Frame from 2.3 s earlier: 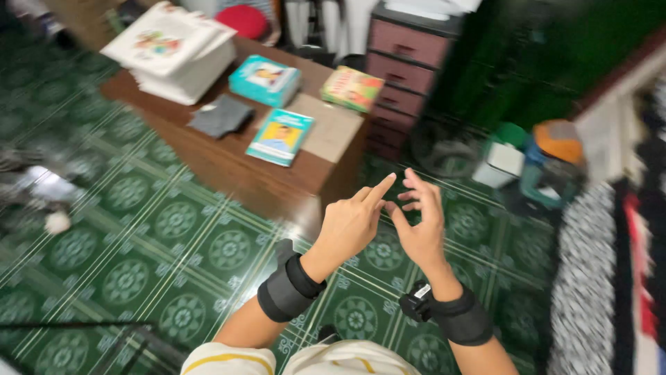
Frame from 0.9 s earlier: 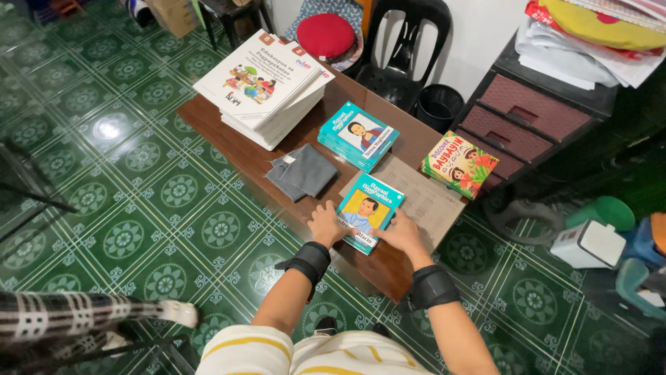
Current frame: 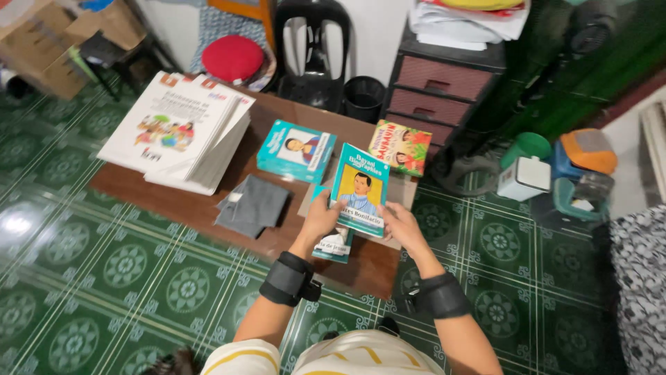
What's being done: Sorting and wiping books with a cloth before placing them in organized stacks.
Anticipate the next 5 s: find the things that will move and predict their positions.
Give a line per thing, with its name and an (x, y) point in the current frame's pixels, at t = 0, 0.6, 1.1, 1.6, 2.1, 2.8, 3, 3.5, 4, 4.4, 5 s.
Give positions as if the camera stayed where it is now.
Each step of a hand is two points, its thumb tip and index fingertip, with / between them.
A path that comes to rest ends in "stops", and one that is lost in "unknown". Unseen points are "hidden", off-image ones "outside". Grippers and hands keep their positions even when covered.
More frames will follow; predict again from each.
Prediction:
teal Andres Bonifacio books: (360, 190) (448, 185) (544, 218) outside outside hidden hidden hidden hidden hidden hidden
left hand: (345, 201)/(338, 194) (419, 224)/(421, 189) (504, 257)/(512, 203) outside outside outside unknown
right hand: (380, 210)/(382, 204) (462, 227)/(474, 206) (549, 268)/(569, 246) outside outside outside unknown

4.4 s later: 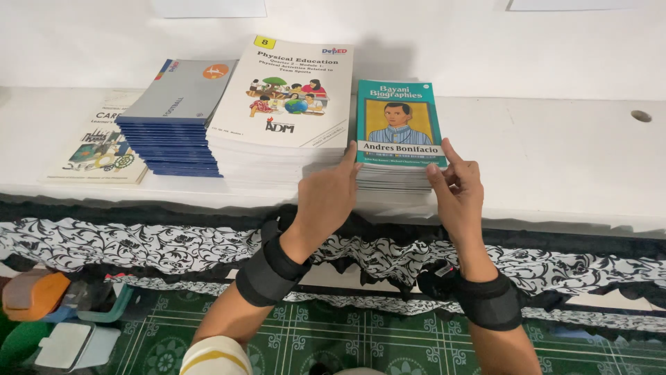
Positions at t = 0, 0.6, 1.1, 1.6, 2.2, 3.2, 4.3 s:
left hand: (357, 168)/(354, 142) (357, 165)/(353, 149) (358, 168)/(354, 151) (348, 219)/(332, 181) outside unknown
right hand: (428, 169)/(443, 142) (429, 168)/(444, 144) (430, 172)/(453, 144) (421, 198)/(448, 167) (226, 325)/(221, 297) unknown

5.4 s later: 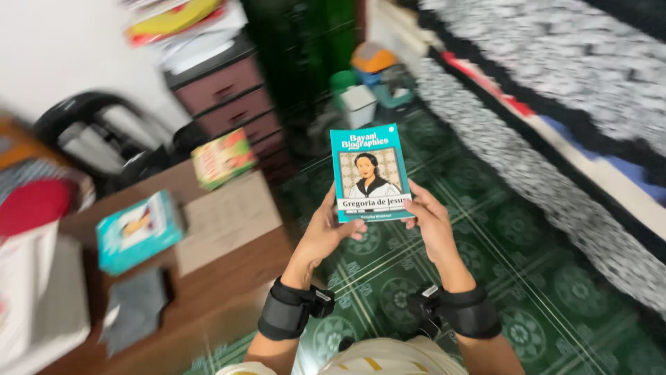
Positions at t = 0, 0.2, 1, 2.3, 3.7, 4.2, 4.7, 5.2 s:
teal Gregoria de Jesus books: (369, 173) (468, 162) outside outside outside hidden hidden hidden
left hand: (362, 223)/(344, 178) (441, 214)/(429, 162) outside outside outside outside (421, 218)/(408, 195) (238, 288)/(217, 277)
right hand: (407, 203)/(406, 182) (491, 203)/(493, 181) outside outside outside outside (413, 212)/(406, 193) (246, 280)/(233, 268)

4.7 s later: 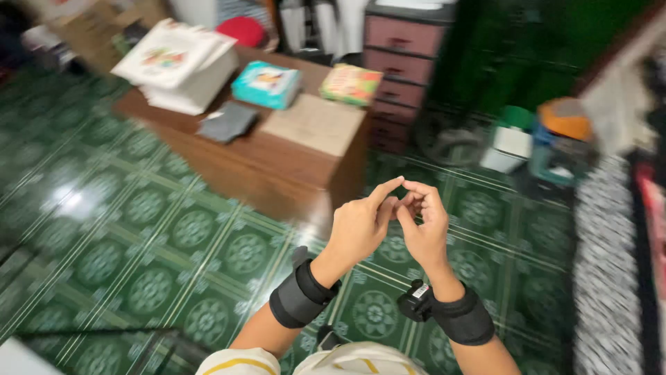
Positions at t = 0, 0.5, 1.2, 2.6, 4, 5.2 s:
gray cloth: (227, 121) (227, 121) (221, 113) (287, 138) (254, 31) (288, 45)
teal Teresa Magbanua book: (266, 80) (266, 80) (266, 80) (272, 82) (212, 28) (195, 22)
left hand: (393, 204)/(399, 178) (259, 140)/(256, 123) (217, 92)/(211, 81) (262, 89)/(256, 91) (192, 47)/(210, 40) (166, 41)/(181, 34)
right hand: (401, 205)/(408, 185) (273, 150)/(273, 135) (234, 127)/(234, 116) (285, 142)/(290, 127) (244, 43)/(255, 15) (279, 52)/(283, 43)

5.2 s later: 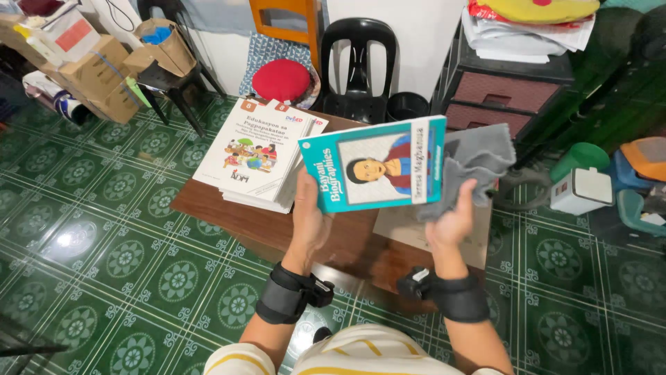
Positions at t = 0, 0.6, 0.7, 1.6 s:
gray cloth: (470, 167) (371, 215) (360, 218) (364, 196)
teal Teresa Magbanua book: (373, 165) (381, 155) (397, 168) (399, 174)
left hand: (308, 177)/(320, 161) (361, 175)/(357, 138) (345, 172)/(360, 137) (340, 177)/(376, 152)
right hand: (470, 184)/(460, 163) (386, 226)/(389, 195) (371, 248)/(362, 206) (365, 228)/(369, 189)

